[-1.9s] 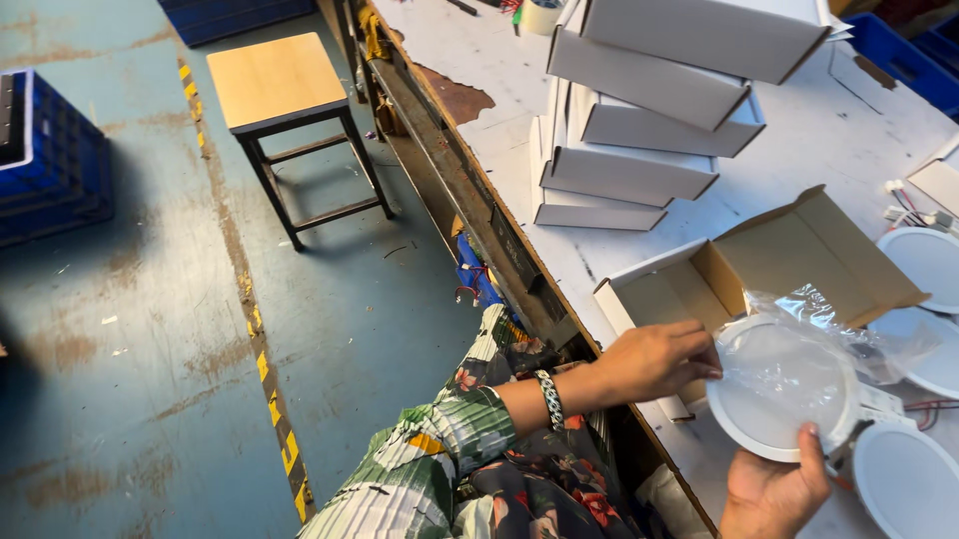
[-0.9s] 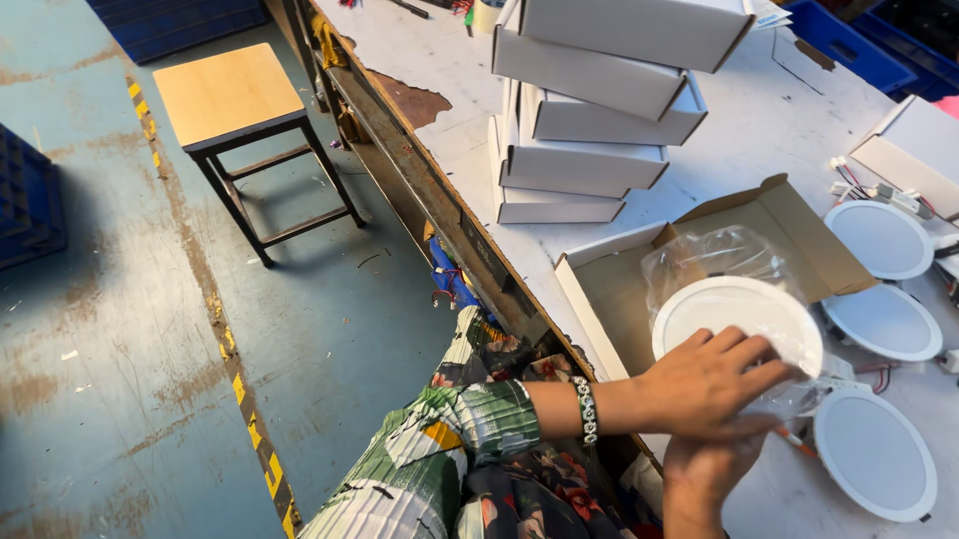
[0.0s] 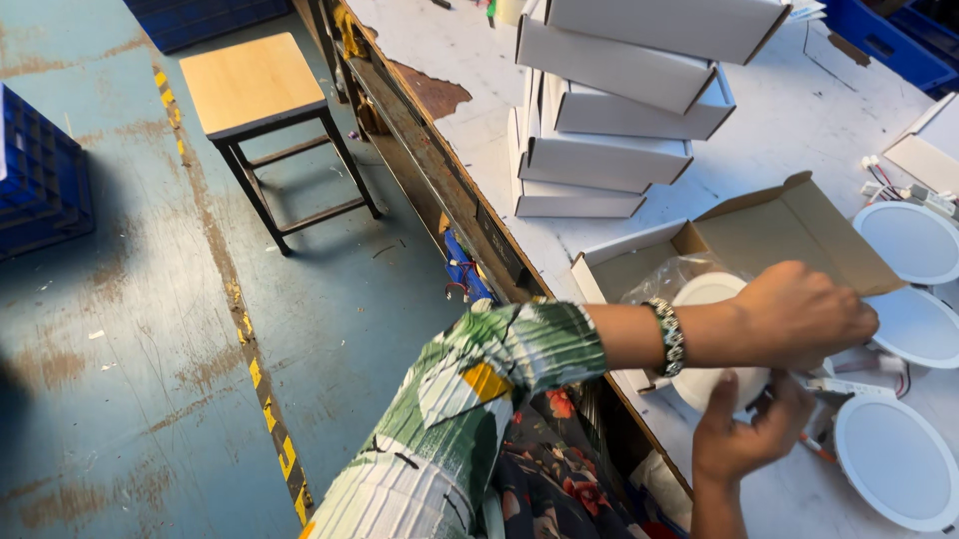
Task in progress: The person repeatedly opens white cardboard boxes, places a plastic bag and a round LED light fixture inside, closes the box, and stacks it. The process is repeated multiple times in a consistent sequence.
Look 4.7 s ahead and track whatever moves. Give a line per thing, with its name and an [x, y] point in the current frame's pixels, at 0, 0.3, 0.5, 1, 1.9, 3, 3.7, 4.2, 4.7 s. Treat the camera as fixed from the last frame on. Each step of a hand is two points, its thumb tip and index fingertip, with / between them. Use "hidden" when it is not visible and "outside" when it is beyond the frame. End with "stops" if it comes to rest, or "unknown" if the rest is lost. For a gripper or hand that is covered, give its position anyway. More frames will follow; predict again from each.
white cardboard box: [704, 262] [704, 262] [711, 288] [721, 318] [722, 332] [705, 307] [729, 300] [722, 306] [722, 306]
round LED light fixture with driver: [716, 337] [719, 320] [736, 354] [761, 364] [726, 372] [880, 357] [704, 343] [671, 335] [671, 336]
clear plastic bag: [692, 299] [704, 309] [712, 352] [728, 354] [732, 369] [870, 367] [718, 358] [677, 345] [684, 344]
left hand: [832, 334]/[843, 322] [838, 365]/[849, 357] [828, 298]/[878, 270] [804, 301]/[798, 310] [762, 326]/[789, 312] [768, 452]/[795, 407] [643, 325]/[644, 304] [643, 358]/[659, 313] [676, 441]/[711, 388]
right hand: [727, 370]/[771, 368] [713, 365]/[738, 357] [731, 370]/[759, 347] [750, 385]/[772, 353] [734, 407]/[729, 372] [841, 397]/[870, 397] [722, 368]/[752, 343] [811, 398]/[800, 386] [813, 362]/[824, 351]

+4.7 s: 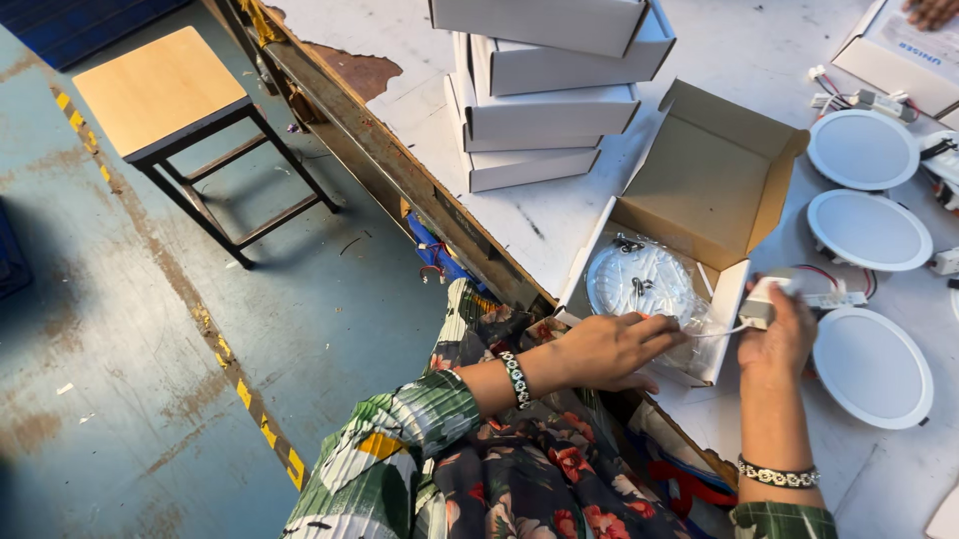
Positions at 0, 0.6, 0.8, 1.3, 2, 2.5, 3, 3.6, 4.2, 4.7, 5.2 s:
white cardboard box: [674, 255] [674, 255] [674, 255] [674, 255] [674, 255] [674, 255] [674, 255] [678, 260] [692, 292] [667, 300] [676, 290]
left hand: [657, 391]/[682, 334] [658, 383]/[659, 349] [631, 362]/[652, 346] [657, 355]/[663, 350] [664, 395]/[671, 361] [665, 385]/[678, 352] [655, 305]/[666, 252] [648, 194]/[637, 168] [612, 305]/[626, 243] [612, 383]/[616, 317] [614, 342]/[599, 313]
right hand: [774, 287]/[784, 273] [747, 279]/[770, 255] [683, 285]/[694, 255] [680, 287]/[690, 249] [680, 288]/[688, 248] [673, 287]/[687, 248] [682, 296]/[668, 258] [818, 238]/[795, 235] [731, 366]/[783, 339] [712, 397]/[727, 376] [717, 380]/[733, 372]

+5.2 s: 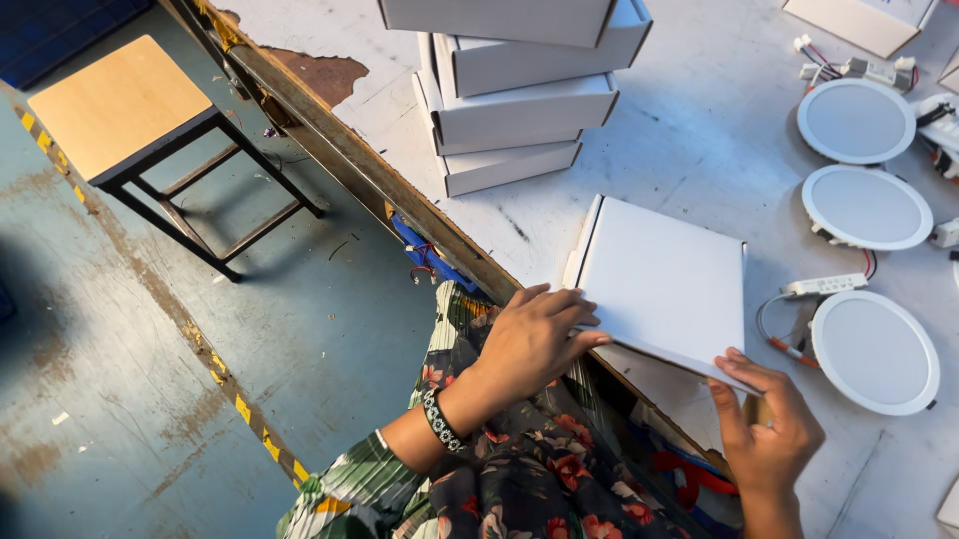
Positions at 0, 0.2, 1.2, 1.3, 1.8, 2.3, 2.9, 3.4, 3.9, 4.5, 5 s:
white cardboard box: [662, 287] [658, 281] [659, 274] [663, 270] [647, 287] [644, 282] [646, 287] [644, 287] [645, 282] [650, 271] [619, 308]
left hand: [602, 346]/[586, 316] [598, 330]/[591, 307] [688, 365]/[719, 310] [686, 358]/[709, 302] [628, 422]/[637, 395] [556, 342]/[547, 321] [566, 344]/[554, 324] [560, 341]/[551, 319] [561, 345]/[542, 306] [567, 325]/[582, 290] [559, 282]/[543, 232]
right hand: [711, 377]/[727, 368] [721, 358]/[734, 351] [762, 315]/[772, 315] [760, 315]/[770, 316] [702, 365]/[710, 360] [711, 379]/[718, 370] [718, 375]/[706, 377] [714, 377]/[707, 372] [697, 383]/[719, 353] [692, 362]/[711, 323] [618, 434]/[656, 394]

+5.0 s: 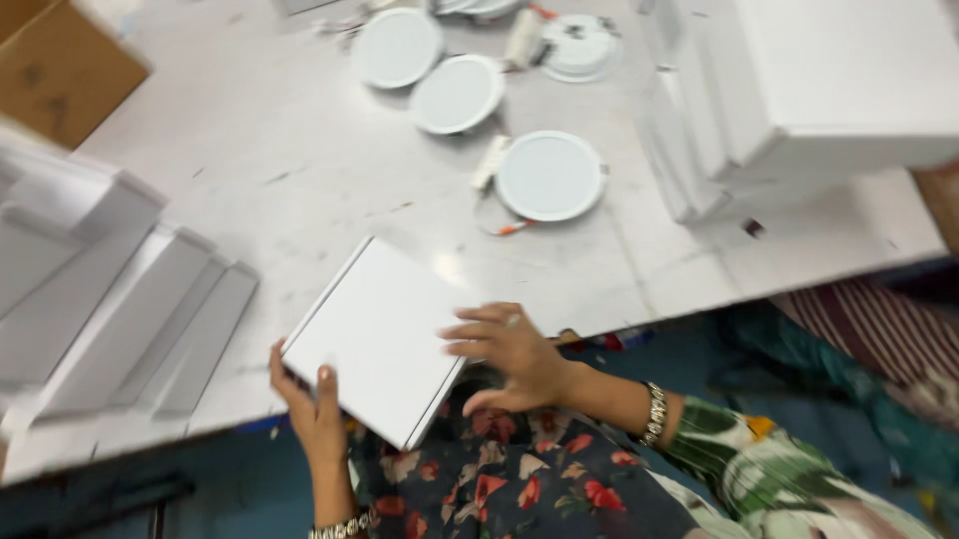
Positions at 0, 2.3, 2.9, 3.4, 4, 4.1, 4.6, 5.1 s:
white cardboard box: [37, 187] hidden [390, 342] [443, 185] [393, 320] [387, 317] [374, 256] [302, 250]
right hand: [474, 419]/[455, 373] [478, 311]/[472, 303] [475, 294]/[460, 267] [511, 171]/[506, 174] [449, 292]/[449, 288] [436, 244]/[433, 240] [356, 200]/[313, 163] [394, 185]/[379, 179]

